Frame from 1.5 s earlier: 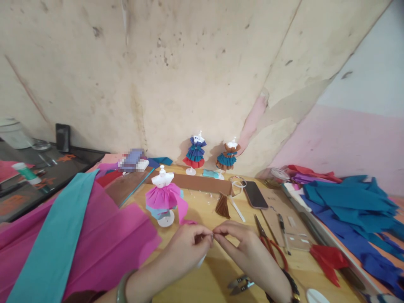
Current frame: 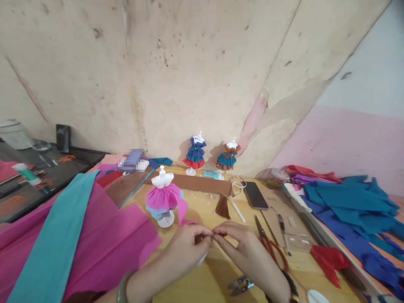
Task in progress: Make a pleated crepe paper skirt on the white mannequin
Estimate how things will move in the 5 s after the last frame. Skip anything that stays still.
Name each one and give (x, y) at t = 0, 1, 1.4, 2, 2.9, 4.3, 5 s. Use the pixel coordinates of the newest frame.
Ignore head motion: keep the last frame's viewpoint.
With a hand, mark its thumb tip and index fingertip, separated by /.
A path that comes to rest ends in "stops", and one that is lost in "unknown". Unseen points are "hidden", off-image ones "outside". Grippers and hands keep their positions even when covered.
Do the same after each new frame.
left hand: (209, 240)/(212, 251) (208, 241)/(209, 252) (209, 238)/(206, 250) (207, 240)/(206, 251) (208, 238)/(203, 250) (206, 236)/(200, 254) (204, 239)/(201, 253)

